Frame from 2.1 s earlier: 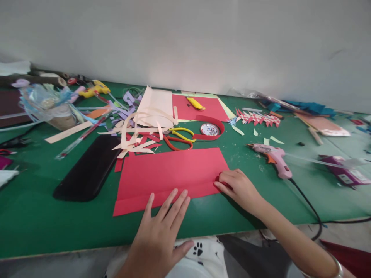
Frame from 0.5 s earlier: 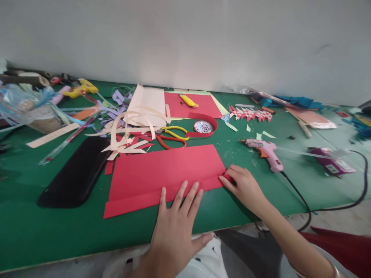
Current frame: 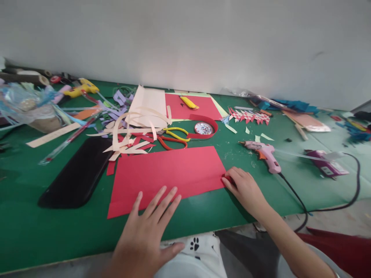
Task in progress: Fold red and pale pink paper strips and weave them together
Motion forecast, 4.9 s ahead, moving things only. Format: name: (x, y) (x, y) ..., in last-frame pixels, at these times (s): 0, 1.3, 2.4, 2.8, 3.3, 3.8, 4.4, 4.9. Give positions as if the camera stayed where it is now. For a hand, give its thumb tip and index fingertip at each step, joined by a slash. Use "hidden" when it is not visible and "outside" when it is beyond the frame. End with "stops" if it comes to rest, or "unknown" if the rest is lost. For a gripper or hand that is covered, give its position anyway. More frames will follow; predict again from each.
large red paper sheet with a folded edge: (167, 178) (171, 177) (171, 179) (173, 180) (180, 173) stops
left hand: (172, 240)/(172, 198) (113, 260)/(121, 214) (103, 261)/(108, 219) (100, 245)/(106, 224) (144, 206)/(153, 204) (134, 219)/(142, 218) (131, 210)/(120, 222) (128, 210)/(118, 219)
right hand: (214, 177)/(216, 181) (219, 209)/(215, 182) (217, 213)/(210, 186) (216, 199)/(207, 182) (190, 191)/(186, 193) (168, 205)/(167, 204) (165, 197)/(170, 201) (165, 196)/(170, 201)

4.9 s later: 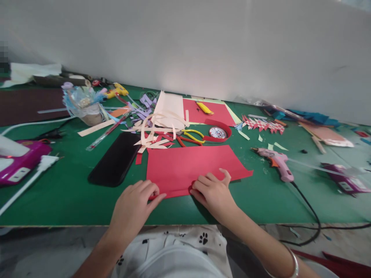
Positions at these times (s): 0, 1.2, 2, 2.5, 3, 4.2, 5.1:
left hand: (152, 193)/(143, 199) (190, 220)/(186, 193) (196, 221)/(190, 189) (202, 222)/(194, 190) (202, 222)/(196, 188) (198, 217)/(194, 192) (157, 224)/(158, 197)
right hand: (183, 186)/(186, 191) (207, 182)/(209, 187) (224, 182)/(228, 186) (224, 181)/(229, 185) (226, 179)/(233, 185) (197, 225)/(194, 188) (177, 237)/(176, 191)

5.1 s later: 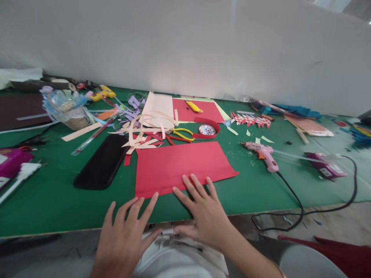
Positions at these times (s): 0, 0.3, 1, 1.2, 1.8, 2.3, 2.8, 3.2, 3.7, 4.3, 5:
large red paper sheet with a folded edge: (183, 168) (182, 168) (183, 168) (191, 166) (191, 165) (176, 168) (178, 171) (167, 174) (191, 171) (186, 174) (185, 173)
left hand: (148, 223)/(147, 196) (149, 225)/(147, 196) (145, 216)/(146, 195) (152, 195)/(154, 183) (175, 166)/(166, 174) (162, 177)/(154, 179) (163, 174)/(155, 178) (171, 176)/(167, 180) (110, 163)/(111, 167) (173, 184)/(167, 181) (144, 187)/(137, 189)
right hand: (165, 233)/(164, 189) (170, 226)/(166, 188) (223, 192)/(218, 175) (203, 186)/(198, 178) (184, 163)/(185, 170) (224, 156)/(222, 164) (191, 176)/(192, 181) (181, 177)/(186, 181) (214, 170)/(213, 175) (189, 185)/(185, 179) (204, 181)/(208, 183)

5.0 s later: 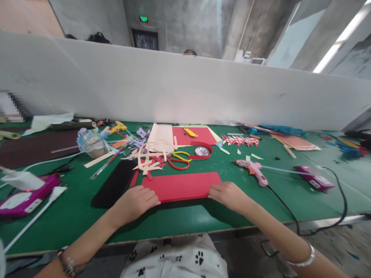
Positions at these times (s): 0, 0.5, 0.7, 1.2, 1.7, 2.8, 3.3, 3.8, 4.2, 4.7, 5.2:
large red paper sheet with a folded edge: (181, 188) (173, 187) (189, 185) (195, 182) (170, 186) (184, 184) (178, 171) (167, 182) (157, 170) (183, 169) (185, 182)
left hand: (149, 199)/(143, 203) (140, 203)/(138, 206) (157, 201)/(151, 205) (164, 192)/(154, 198) (125, 177)/(123, 180) (130, 159)/(128, 163) (150, 165)/(144, 162) (152, 170)/(146, 176) (144, 163)/(137, 172) (191, 212)/(185, 199) (169, 128)/(167, 127)
right hand: (198, 195)/(203, 197) (214, 191)/(214, 191) (181, 196)/(178, 196) (177, 189)/(183, 192) (227, 160)/(228, 169) (191, 166)/(196, 174) (181, 165)/(181, 168) (190, 161)/(191, 170) (209, 154)/(204, 157) (181, 160)/(180, 156) (176, 143)/(174, 143)

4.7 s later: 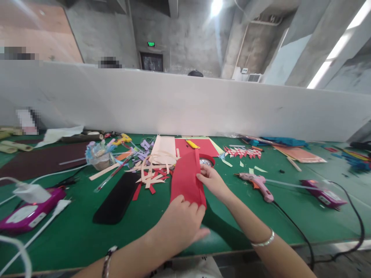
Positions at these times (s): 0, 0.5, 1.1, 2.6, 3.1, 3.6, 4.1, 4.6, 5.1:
large red paper sheet with a folded edge: (187, 184) (189, 198) (181, 185) (179, 192) (184, 192) (177, 186) (175, 168) stops
left hand: (196, 230)/(189, 215) (173, 143)/(171, 141) (164, 138)/(165, 138) (175, 140)/(173, 149) (172, 139)/(170, 146) (161, 134)/(161, 140) (144, 131)/(144, 133) (163, 149)/(165, 153) (169, 148)/(167, 153)
right hand: (184, 174)/(183, 169) (179, 157)/(177, 157) (171, 143)/(169, 146) (175, 141)/(180, 148) (174, 143)/(178, 148) (174, 156)/(177, 158) (181, 149)/(179, 154) (173, 151)/(170, 152) (176, 149)/(175, 152)

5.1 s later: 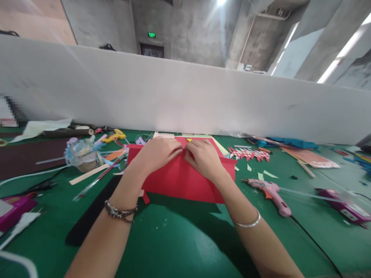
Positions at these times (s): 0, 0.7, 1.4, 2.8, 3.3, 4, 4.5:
large red paper sheet with a folded edge: (181, 175) (148, 165) (162, 174) (195, 171) (194, 173) (200, 185) (202, 183)
left hand: (171, 150)/(168, 155) (138, 139)/(138, 143) (175, 148)/(170, 156) (167, 146)/(159, 155) unknown
right hand: (179, 151)/(177, 155) (215, 133)/(210, 135) (179, 153)/(179, 159) (210, 150)/(213, 159) (196, 153)/(195, 158) (183, 154)/(180, 159) (185, 154)/(182, 159)

